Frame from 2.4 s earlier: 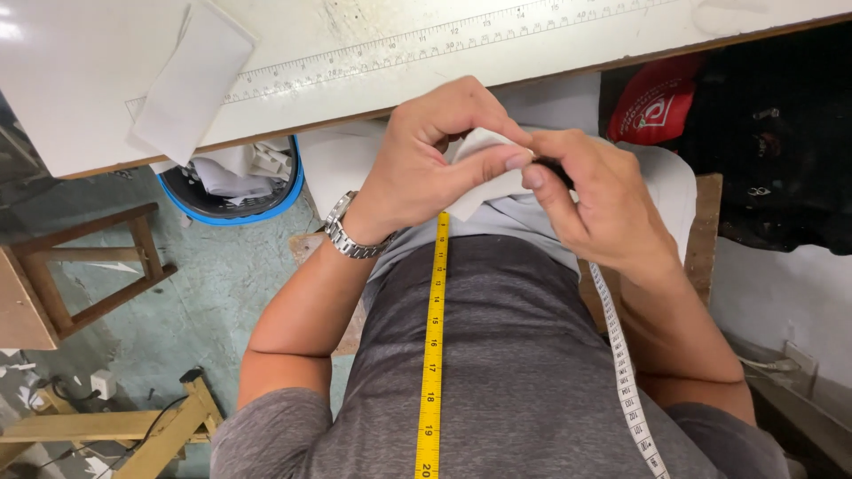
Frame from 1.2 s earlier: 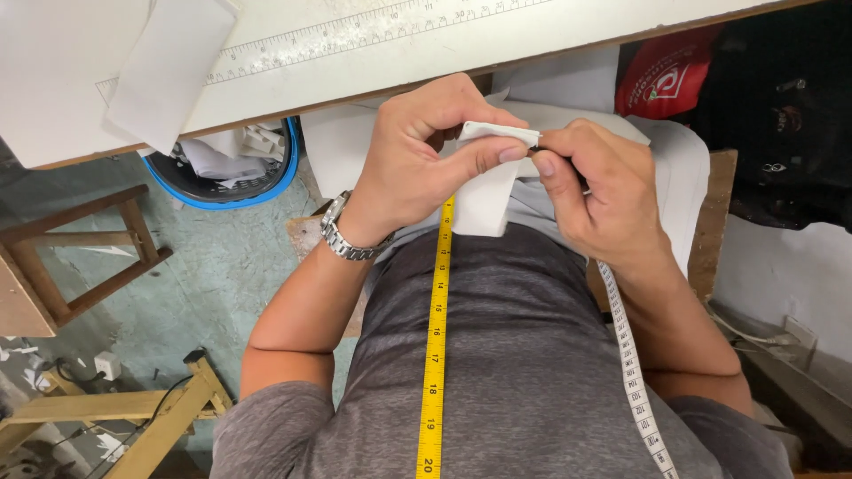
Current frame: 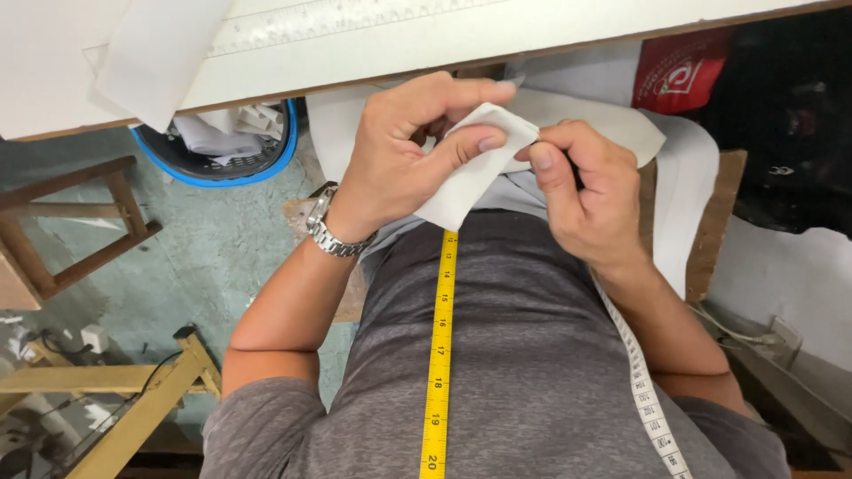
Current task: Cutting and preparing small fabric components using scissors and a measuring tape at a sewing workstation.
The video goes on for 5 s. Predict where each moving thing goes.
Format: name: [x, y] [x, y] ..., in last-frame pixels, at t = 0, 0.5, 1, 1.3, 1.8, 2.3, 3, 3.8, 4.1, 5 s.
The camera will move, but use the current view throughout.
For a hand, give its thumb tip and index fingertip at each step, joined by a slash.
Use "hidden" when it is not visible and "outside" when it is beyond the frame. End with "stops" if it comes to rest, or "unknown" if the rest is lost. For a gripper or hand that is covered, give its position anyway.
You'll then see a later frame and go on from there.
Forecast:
small folded white fabric piece: [475, 169] [464, 187] [463, 192] [471, 176] [473, 177] [489, 171] [474, 198] [505, 181] [490, 199] [480, 201]
thin black pointed tool: [572, 170] [559, 166] [558, 176] [563, 163] [585, 166] [584, 168] [559, 166] [573, 168] [577, 173] [591, 147]
left hand: [496, 133]/[506, 115] [488, 139]/[498, 123] [482, 136]/[487, 121] [467, 131]/[474, 115] [467, 130]/[471, 104] [479, 131]/[482, 124] [490, 161]/[496, 139] [493, 141]/[497, 122] [498, 158]/[503, 142] [492, 144]/[493, 120]
right hand: [539, 150]/[524, 151] [539, 154]/[537, 160] [529, 161]/[525, 164] [525, 157]/[518, 165] [571, 170]/[559, 172] [577, 164]/[570, 171] [543, 162]/[532, 152] [540, 159]/[534, 162] [543, 164]/[536, 169] [537, 154]/[522, 165]

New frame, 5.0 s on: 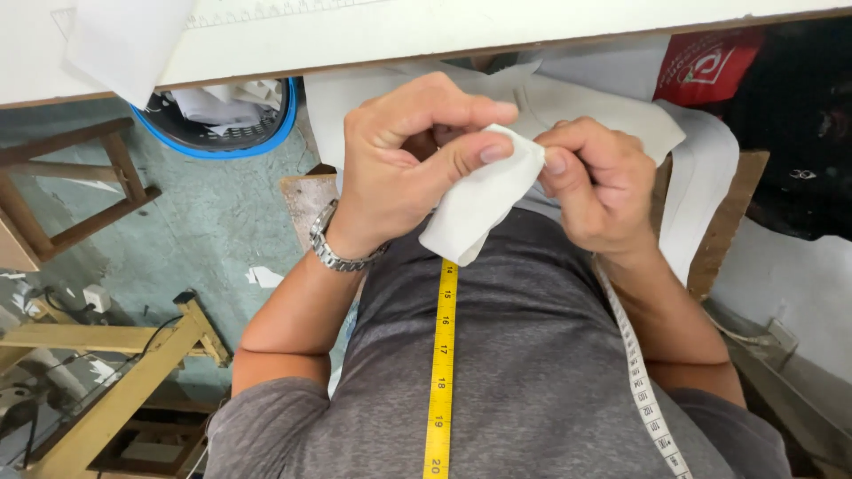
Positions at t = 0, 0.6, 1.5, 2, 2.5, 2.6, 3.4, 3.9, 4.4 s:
small folded white fabric piece: [485, 196] [530, 149] [560, 162] [519, 149] [518, 182] [509, 170] [493, 181] [493, 191] [489, 195]
thin black pointed tool: [613, 141] [624, 123] [673, 118] [633, 171] [599, 184] [600, 179] [576, 187] stops
left hand: [503, 135]/[505, 108] [500, 127]/[508, 111] [517, 130]/[515, 126] [513, 114]/[518, 87] [529, 149]/[537, 136] [526, 148]/[537, 127] [505, 126]/[515, 107] [508, 131]/[515, 114] [506, 151]/[514, 127]
right hand: [552, 146]/[534, 156] [542, 149]/[548, 124] [580, 130]/[594, 132] [608, 170]/[601, 146] [551, 168]/[545, 155] [549, 163]/[541, 151] [542, 160]/[540, 153] [536, 167]/[535, 152] [540, 174]/[532, 167]

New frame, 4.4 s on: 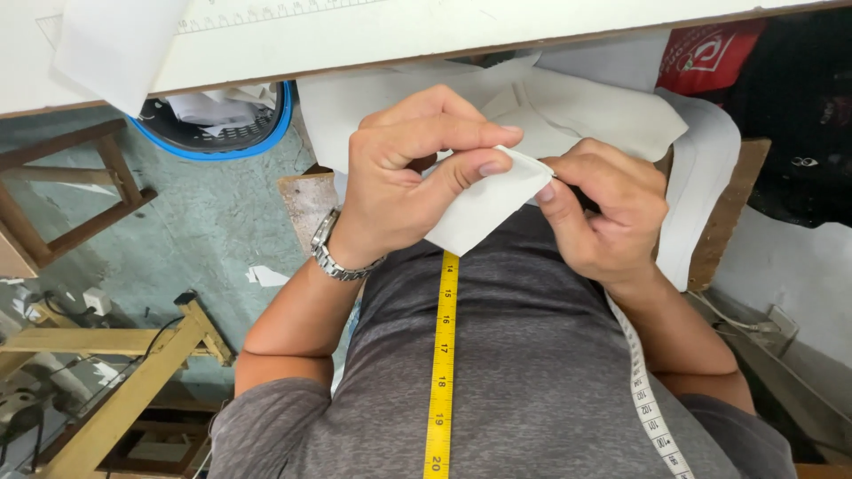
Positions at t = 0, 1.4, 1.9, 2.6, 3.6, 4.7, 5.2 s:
small folded white fabric piece: [487, 201] [491, 195] [481, 189] [481, 203] [497, 169] [492, 188] [491, 183]
thin black pointed tool: [579, 194] [583, 192] [584, 176] [580, 179] [584, 170] [586, 168] [587, 161]
left hand: [504, 158]/[510, 135] [494, 146]/[501, 132] [484, 144]/[491, 131] [486, 153]/[492, 140] [476, 146]/[472, 137] [481, 141]/[502, 122] [481, 134]/[487, 118]
right hand: [537, 179]/[529, 171] [534, 177]/[531, 165] [549, 169]/[552, 163] [537, 173]/[532, 158] [538, 163]/[543, 156] [537, 165]/[531, 149] [531, 153]/[527, 144]

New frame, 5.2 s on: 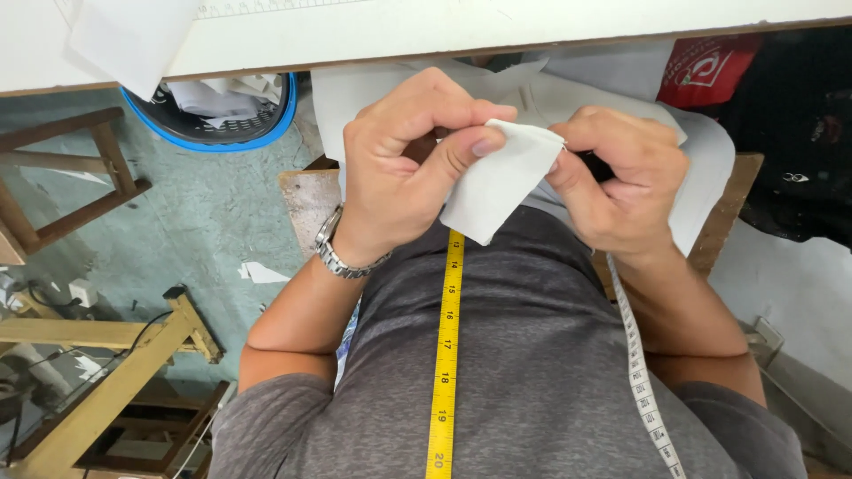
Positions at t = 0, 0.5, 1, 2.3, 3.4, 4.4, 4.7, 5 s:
small folded white fabric piece: [501, 181] [490, 180] [492, 182] [502, 201] [528, 148] [504, 122] [508, 122] [506, 114]
thin black pointed tool: [594, 164] [583, 169] [587, 155] [599, 166] [617, 128] [577, 61] [577, 73] [568, 62]
left hand: [495, 132]/[501, 117] [483, 136]/[486, 133] [488, 140]/[498, 125] [493, 200]/[472, 163] [481, 140]/[483, 130] [470, 117]/[461, 104] [456, 118]/[464, 112] [468, 134]/[468, 91]
right hand: [540, 153]/[535, 145] [540, 148]/[545, 140] [529, 149]/[526, 150] [531, 190]/[528, 155] [545, 129]/[559, 131] [531, 95]/[527, 84] [526, 99]/[521, 82] [531, 93]/[523, 71]

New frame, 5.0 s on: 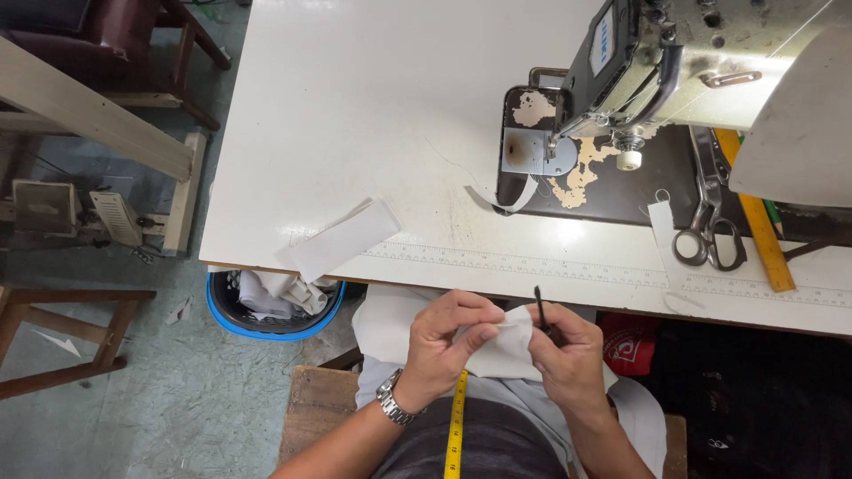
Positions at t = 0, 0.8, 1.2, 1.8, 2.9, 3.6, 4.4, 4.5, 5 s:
small folded white fabric piece: [513, 331] [516, 335] [520, 333] [484, 345] [505, 357] [490, 360] [487, 341] [494, 344] [494, 363]
thin black pointed tool: [542, 314] [539, 321] [549, 328] [568, 334] [562, 352] [554, 356] [549, 363] [552, 362] [553, 369]
left hand: [498, 332]/[499, 312] [498, 323]/[499, 323] [491, 333]/[490, 315] [484, 308]/[486, 294] [503, 331]/[512, 328] [496, 330]/[497, 311] [482, 319]/[484, 311] [486, 325]/[489, 316] [497, 341]/[500, 332]
right hand: [522, 327]/[519, 314] [514, 329]/[514, 326] [520, 334]/[523, 331] [560, 344]/[556, 327] [539, 349]/[535, 340] [524, 349]/[521, 335] [535, 368]/[529, 360] [534, 367]/[529, 356] [525, 366]/[527, 361]

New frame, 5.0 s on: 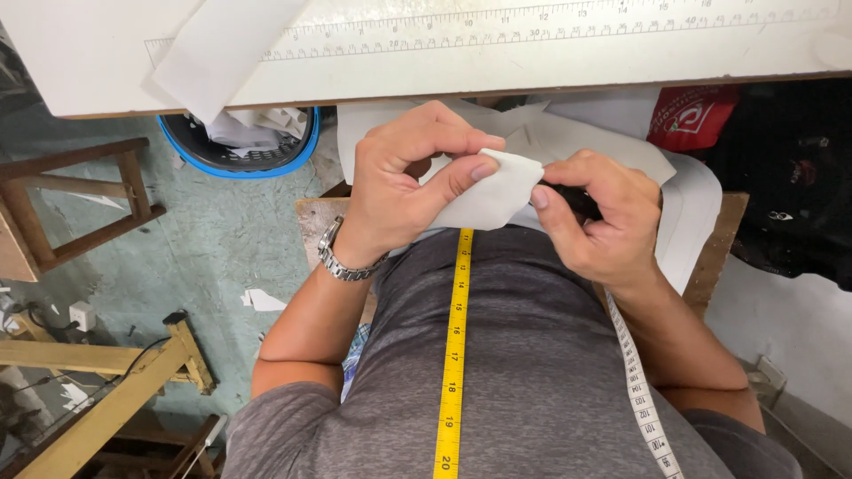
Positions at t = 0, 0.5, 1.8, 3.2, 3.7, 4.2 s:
small folded white fabric piece: [490, 192] [484, 207] [477, 211] [364, 18] outside [525, 37]
thin black pointed tool: [575, 200] [568, 205] [567, 193] outside outside hidden
left hand: [489, 163]/[495, 148] [481, 166]/[494, 144] [487, 159]/[494, 138] outside outside [495, 143]/[513, 97]
right hand: [538, 187]/[542, 177] [533, 191]/[536, 180] [527, 184]/[530, 175] outside outside [552, 112]/[545, 108]

